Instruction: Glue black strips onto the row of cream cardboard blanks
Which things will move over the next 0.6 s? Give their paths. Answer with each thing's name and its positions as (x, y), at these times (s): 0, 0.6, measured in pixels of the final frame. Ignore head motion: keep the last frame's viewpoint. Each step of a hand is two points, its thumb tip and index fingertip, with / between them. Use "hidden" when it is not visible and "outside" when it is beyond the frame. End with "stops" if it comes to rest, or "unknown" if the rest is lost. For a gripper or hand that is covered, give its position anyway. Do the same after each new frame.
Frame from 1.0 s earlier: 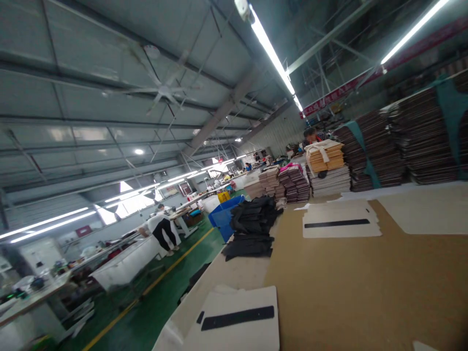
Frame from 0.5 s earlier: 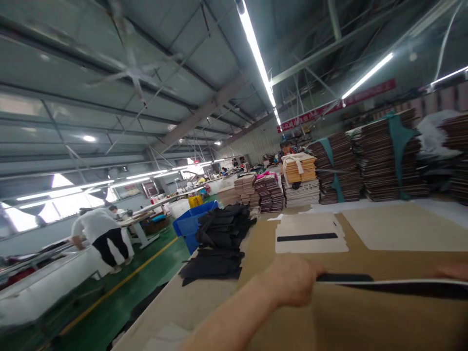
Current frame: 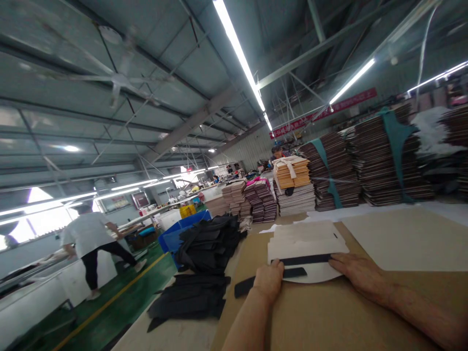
left hand: (281, 279)/(280, 267) (269, 295)/(281, 269)

